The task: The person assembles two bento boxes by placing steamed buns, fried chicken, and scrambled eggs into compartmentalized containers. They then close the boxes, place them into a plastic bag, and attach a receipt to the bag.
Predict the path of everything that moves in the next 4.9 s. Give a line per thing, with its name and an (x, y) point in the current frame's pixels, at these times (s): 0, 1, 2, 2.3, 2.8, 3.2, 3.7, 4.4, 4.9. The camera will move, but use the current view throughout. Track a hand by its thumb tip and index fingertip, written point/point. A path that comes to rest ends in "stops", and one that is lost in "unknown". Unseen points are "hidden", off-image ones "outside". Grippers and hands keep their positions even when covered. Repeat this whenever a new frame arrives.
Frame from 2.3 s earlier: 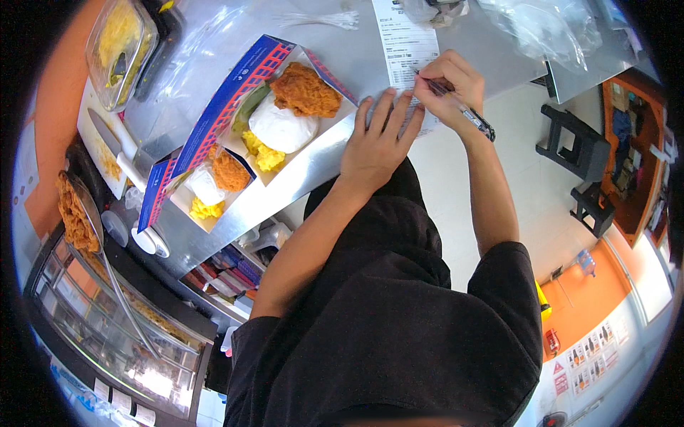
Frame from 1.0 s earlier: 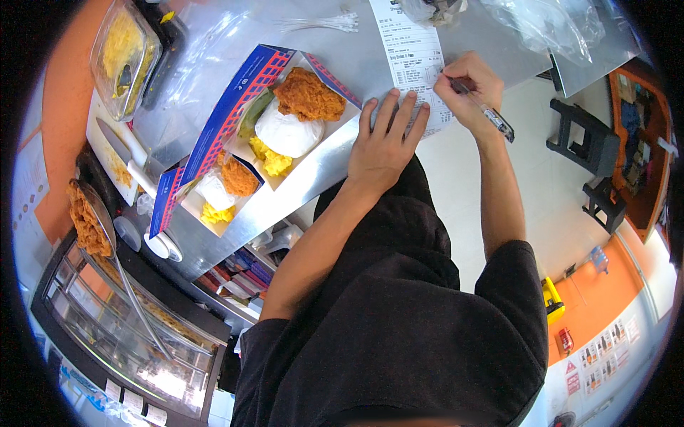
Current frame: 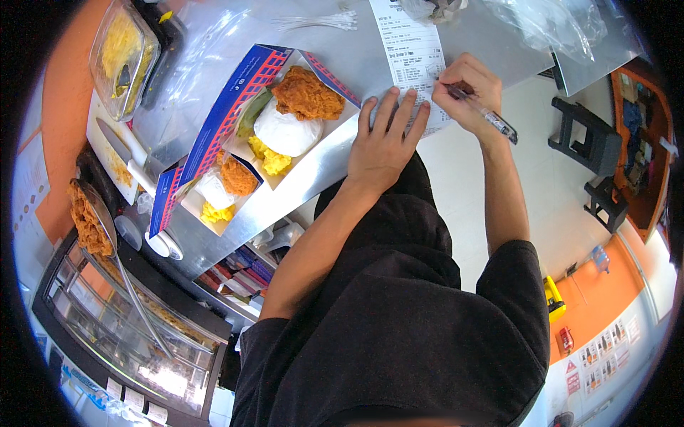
black and clear pen: (483, 111) (486, 113) (486, 135) (482, 134) (482, 135) (484, 136) (483, 139) (481, 137) (419, 57)
left hand: (408, 133)/(424, 106) (411, 131)/(422, 107) (400, 130)/(424, 105) (400, 129)/(424, 105) (401, 131)/(423, 107) (402, 131)/(422, 109) (403, 131)/(421, 110) (408, 136)/(416, 117) (281, 196)/(255, 197)
right hand: (438, 81)/(447, 80) (440, 85)/(449, 84) (445, 102)/(453, 102) (441, 106)/(448, 106) (441, 108)/(449, 108) (441, 108)/(450, 107) (443, 111)/(451, 111) (436, 98)/(446, 99) (417, 82)/(433, 71)

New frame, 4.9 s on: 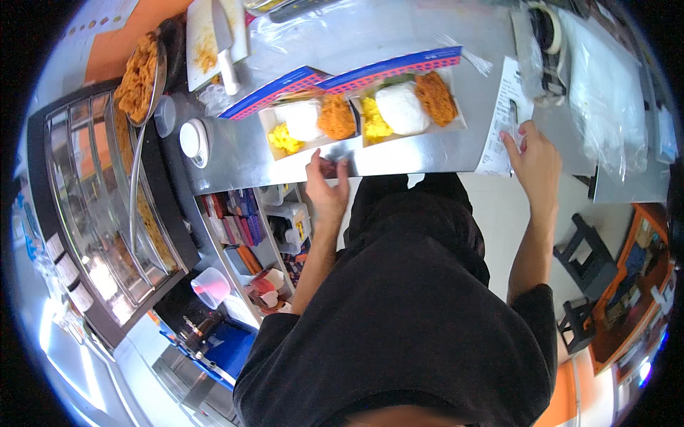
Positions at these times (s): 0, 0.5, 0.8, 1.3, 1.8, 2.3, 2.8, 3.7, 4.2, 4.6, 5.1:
checkered meal box with chicken, rice, egg and greens: (404, 102) (400, 99) (401, 91) (402, 95) (402, 104) (409, 95) (411, 96) (402, 122) (395, 138) (399, 113) (391, 100)
left hand: (345, 161)/(325, 148) (309, 136)/(282, 125) (383, 65)/(309, 43) (342, 104)/(315, 58) (373, 148)/(369, 113) (407, 128)/(420, 96) (407, 127)/(421, 96) (396, 167)/(428, 144) (376, 168)/(419, 165) (382, 155)/(410, 108) (389, 123)/(385, 77)
right hand: (501, 136)/(514, 135) (434, 86)/(471, 59) (428, 60)/(469, 23) (466, 80)/(457, 40) (469, 117)/(455, 99) (428, 147)/(423, 130) (422, 146)/(423, 129) (540, 98)/(555, 92) (556, 70)/(550, 69) (540, 83)/(540, 88) (553, 90)/(555, 92)

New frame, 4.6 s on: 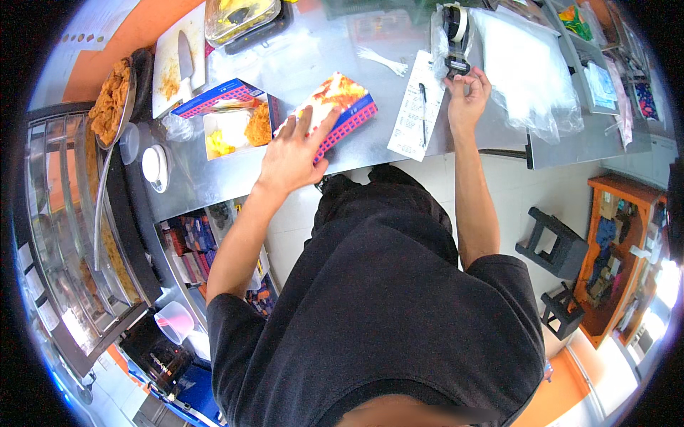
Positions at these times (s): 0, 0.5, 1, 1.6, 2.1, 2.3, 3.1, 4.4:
checkered meal box with chicken, rice, egg and greens: (328, 117) (319, 104) (323, 100) (327, 98) (337, 89) (326, 85) (330, 90) (330, 90)
checkered meal box with chicken, rice and egg: (234, 121) (234, 121) (234, 121) (234, 121) (234, 121) (234, 121) (239, 113) (261, 118)
left hand: (318, 160)/(336, 111) (320, 127)/(313, 87) (323, 123)/(310, 87) (327, 126)/(312, 93) (344, 117)/(338, 84) (346, 132)/(341, 107) (200, 119)/(186, 93) (254, 148)/(263, 131)
right hand: (456, 75)/(457, 80) (469, 78)/(471, 79) (388, 104)/(387, 101) (337, 112)/(352, 122) (390, 97)/(401, 96) (343, 94)/(362, 74) (270, 89)/(275, 57) (268, 161)/(265, 148)

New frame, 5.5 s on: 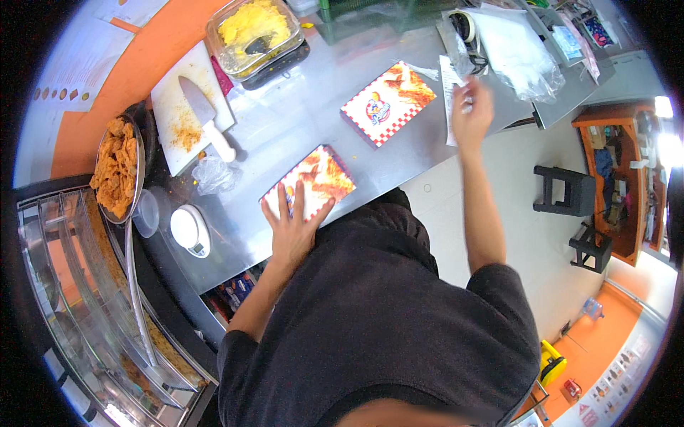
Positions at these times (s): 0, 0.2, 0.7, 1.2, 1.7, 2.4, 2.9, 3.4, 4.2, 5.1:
checkered meal box with chicken, rice and egg: (309, 187) (311, 199) (308, 195) (312, 177) (311, 176) (321, 181) (380, 96) (393, 97) stops
clear plastic bag: hidden hidden hidden hidden hidden hidden (517, 61) (518, 54) (589, 81) (544, 152)
left hand: (312, 218)/(330, 198) (312, 231)/(336, 211) (316, 240)/(320, 203) (314, 222)/(297, 175) (327, 215)/(310, 165) (320, 223)/(298, 164) (384, 157)/(388, 118) (537, 97)/(527, 81) (585, 78)/(573, 59) (551, 142)/(516, 96)
right hand: (449, 95)/(458, 86) (479, 57)/(484, 57) (475, 53)/(471, 52) (478, 75)/(479, 74) (326, 190)/(330, 186) (358, 172)/(369, 166) (511, 83)/(511, 80) (532, 72)/(526, 73) (612, 65)/(606, 63) (581, 112)/(566, 111)

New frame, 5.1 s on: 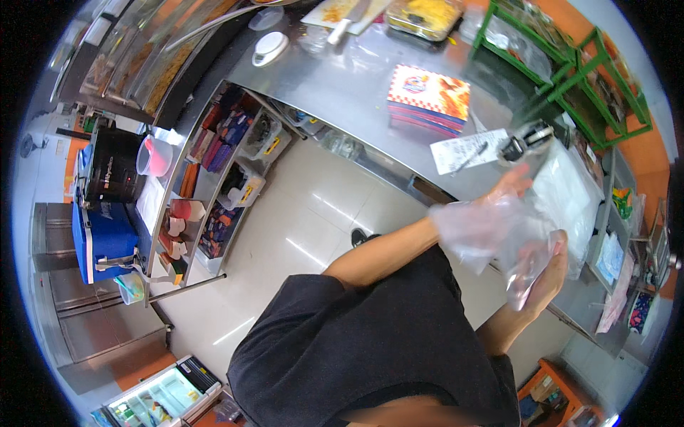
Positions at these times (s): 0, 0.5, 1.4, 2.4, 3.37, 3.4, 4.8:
checkered meal box with chicken, rice and egg: (429, 92) (429, 92) (429, 92) (429, 92) (394, 54) (388, 49) (352, 92)
clear plastic bag: (494, 237) (380, 218) (314, 212) (358, 97) (360, 110) (360, 110) (356, 121)
left hand: (504, 217)/(515, 178) (322, 228)/(328, 229) (280, 207)/(273, 198) (309, 116)/(321, 93) (321, 120)/(334, 97) (324, 120)/(337, 97) (337, 115)/(342, 100)
right hand: (561, 244)/(548, 234) (468, 190)/(465, 190) (331, 189)/(340, 185) (393, 95)/(399, 84) (407, 98)/(422, 38) (398, 97)/(416, 36) (360, 123)/(345, 87)

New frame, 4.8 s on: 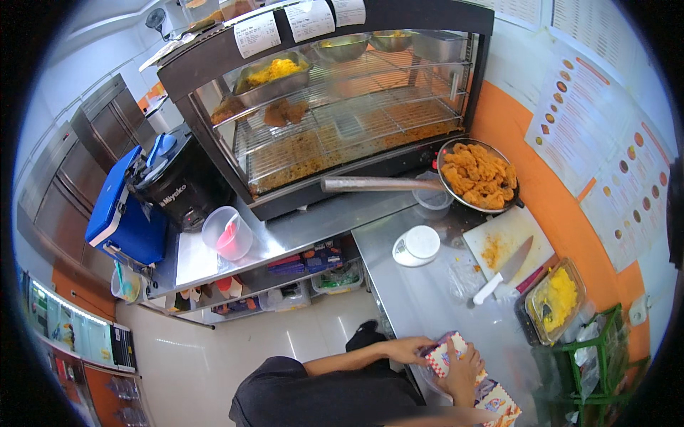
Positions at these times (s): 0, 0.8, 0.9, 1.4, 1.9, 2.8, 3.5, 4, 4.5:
checkered meal box with chicken, rice and egg: (453, 360) (448, 360) (451, 358) (456, 357) (461, 357) (458, 360) (443, 373) (456, 370) (456, 364)
clear plastic bag: (436, 378) (415, 365) (416, 367) (457, 382) (463, 371) (403, 352) (444, 358) (446, 364) (446, 355)
left hand: (426, 364)/(438, 345) (429, 348)/(432, 339) (428, 344)/(430, 333) (426, 359)/(455, 334) (428, 359)/(455, 328) (409, 333)/(416, 326) (426, 315)/(425, 320) (424, 348)/(434, 338) (429, 338)/(419, 334)
right hand: (437, 379)/(450, 341) (433, 375)/(465, 359) (432, 375)/(464, 361) (438, 370)/(462, 360) (442, 365)/(464, 355) (432, 364)/(460, 332) (421, 379)/(447, 347) (430, 373)/(459, 343) (430, 375)/(468, 358)

